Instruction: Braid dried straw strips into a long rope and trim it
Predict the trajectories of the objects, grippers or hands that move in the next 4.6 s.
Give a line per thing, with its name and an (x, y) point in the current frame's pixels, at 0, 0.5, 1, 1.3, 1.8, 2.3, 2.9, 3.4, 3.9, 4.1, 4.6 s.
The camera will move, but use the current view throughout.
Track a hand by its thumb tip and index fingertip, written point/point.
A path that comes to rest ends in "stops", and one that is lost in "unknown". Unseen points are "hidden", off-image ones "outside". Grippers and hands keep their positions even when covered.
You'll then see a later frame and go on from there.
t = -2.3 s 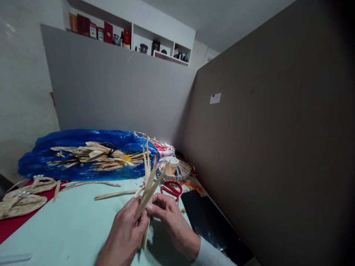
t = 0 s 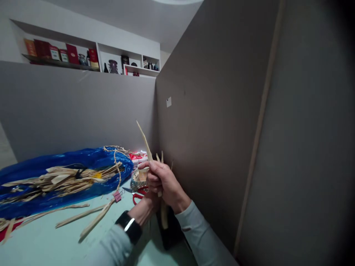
long dried straw strip: (149, 154) (133, 177) (99, 217) (97, 206) (102, 207) (104, 206) (109, 208) (93, 202) (96, 227) (97, 239) (124, 230)
short thin straw offcut: hidden hidden hidden hidden hidden hidden hidden (149, 203) (149, 210) stops
right hand: (149, 160)/(141, 168) (132, 177)/(134, 194) (96, 219)/(98, 236) (88, 209)/(89, 223) (100, 206)/(99, 215) (100, 203)/(100, 213) (110, 196)/(107, 208) (133, 168)/(135, 173) (72, 257)/outside (87, 213)/(88, 220) (114, 211)/(113, 210)

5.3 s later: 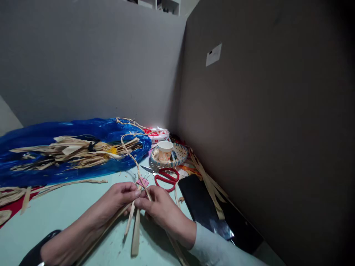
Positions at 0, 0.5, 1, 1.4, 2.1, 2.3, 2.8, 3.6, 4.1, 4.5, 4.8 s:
braided straw rope with pink binder clip: (141, 183) (137, 185) (131, 186) (124, 179) (131, 180) (132, 180) (133, 179) (132, 180) (132, 179) (134, 181) (134, 181)
long dried straw strip: (165, 229) (170, 222) (161, 210) (132, 168) (141, 172) (146, 175) (160, 243) (157, 240) (140, 236) (126, 236) (130, 236)
left hand: (146, 191)/(137, 199) (144, 197)/(136, 203) (140, 194)/(135, 203) (132, 182)/(130, 191) (136, 190)/(134, 200) (135, 190)/(137, 198) (135, 190)/(135, 196) (136, 189)/(132, 196) (134, 188)/(128, 198) (134, 193)/(130, 201) (134, 193)/(127, 204)
right hand: (135, 202)/(141, 203) (145, 181)/(145, 181) (137, 178)/(134, 183) (128, 171)/(127, 175) (140, 175)/(137, 179) (146, 178)/(142, 188) (139, 198)/(138, 213) (137, 197)/(142, 207) (137, 196)/(139, 205) (144, 199)/(141, 206) (140, 196)/(138, 208)

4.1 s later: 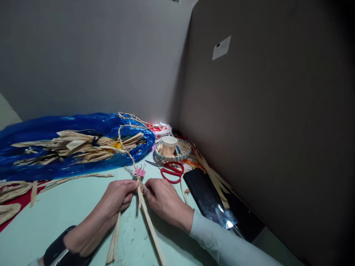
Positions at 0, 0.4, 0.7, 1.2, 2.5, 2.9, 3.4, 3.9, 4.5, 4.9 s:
long dried straw strip: (151, 225) (137, 225) (141, 225) (144, 239) hidden hidden hidden hidden hidden hidden
left hand: (143, 181)/(137, 191) (143, 185)/(138, 194) (142, 186)/(136, 196) (142, 183)/(136, 194) (142, 185)/(138, 200) (154, 204)/(152, 212) (151, 185)/(144, 191) (149, 182)/(139, 188) (145, 180)/(144, 184) (145, 183)/(139, 193)
right hand: (145, 188)/(147, 197) (152, 191)/(149, 198) (149, 188)/(146, 199) (140, 202)/(140, 205) (146, 187)/(144, 196) (144, 187)/(144, 192) (145, 189)/(144, 193) (149, 188)/(143, 191) (146, 193)/(144, 198) (142, 202)/(142, 206)

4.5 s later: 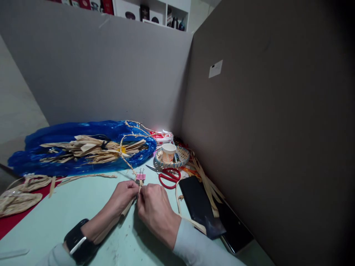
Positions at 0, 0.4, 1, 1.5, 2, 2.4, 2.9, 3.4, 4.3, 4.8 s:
left hand: (144, 183)/(143, 187) (143, 186)/(137, 194) (143, 190)/(135, 198) (140, 191)/(137, 200) (140, 188)/(139, 196) (149, 188)/(142, 191) (146, 190)/(138, 199) (146, 192)/(141, 196) (137, 194)/(137, 207) (143, 202)/(146, 211)
right hand: (143, 194)/(141, 199) (138, 202)/(139, 206) (143, 187)/(141, 196) (143, 188)/(139, 195) (142, 188)/(139, 195) (144, 189)/(139, 196) (146, 198)/(143, 200) (143, 187)/(142, 193) (143, 189)/(138, 198) (142, 192)/(140, 199)

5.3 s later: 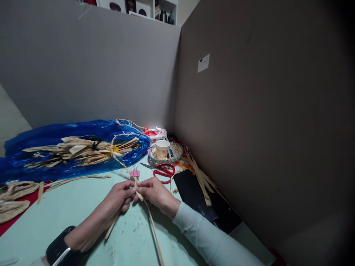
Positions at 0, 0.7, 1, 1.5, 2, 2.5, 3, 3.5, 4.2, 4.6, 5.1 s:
long dried straw strip: hidden hidden hidden hidden (176, 194) (155, 201) (156, 203) (163, 218) (146, 194) (146, 247) (146, 230)
left hand: (143, 186)/(137, 190) (141, 190)/(134, 197) (141, 189)/(135, 195) (140, 187)/(139, 195) (141, 186)/(141, 197) (140, 186)/(141, 196) (140, 185)/(139, 194) (140, 184)/(138, 193) (141, 187)/(138, 194) (138, 187)/(133, 200) (138, 189)/(134, 196)
right hand: (139, 191)/(133, 199) (139, 196)/(140, 199) (142, 196)/(144, 199) (197, 167)/(194, 170) (166, 179)/(161, 182) (159, 198)/(153, 200) (163, 202)/(156, 206) (151, 199)/(153, 197) (149, 195)/(148, 202) (137, 204)/(136, 208) (136, 186)/(141, 191)

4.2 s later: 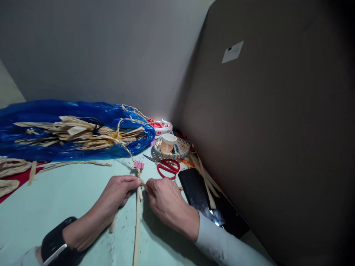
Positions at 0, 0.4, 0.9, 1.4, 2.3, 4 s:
long dried straw strip: (150, 188) (148, 247) (149, 228) (114, 232) hidden hidden
left hand: (145, 181)/(141, 188) (142, 181)/(136, 194) (142, 183)/(138, 190) (143, 184)/(139, 189) (140, 193)/(140, 203) unknown
right hand: (153, 190)/(150, 197) (139, 199)/(138, 202) (141, 179)/(145, 185) (137, 180)/(137, 191) (139, 185)/(138, 190) (135, 203)/(132, 201)

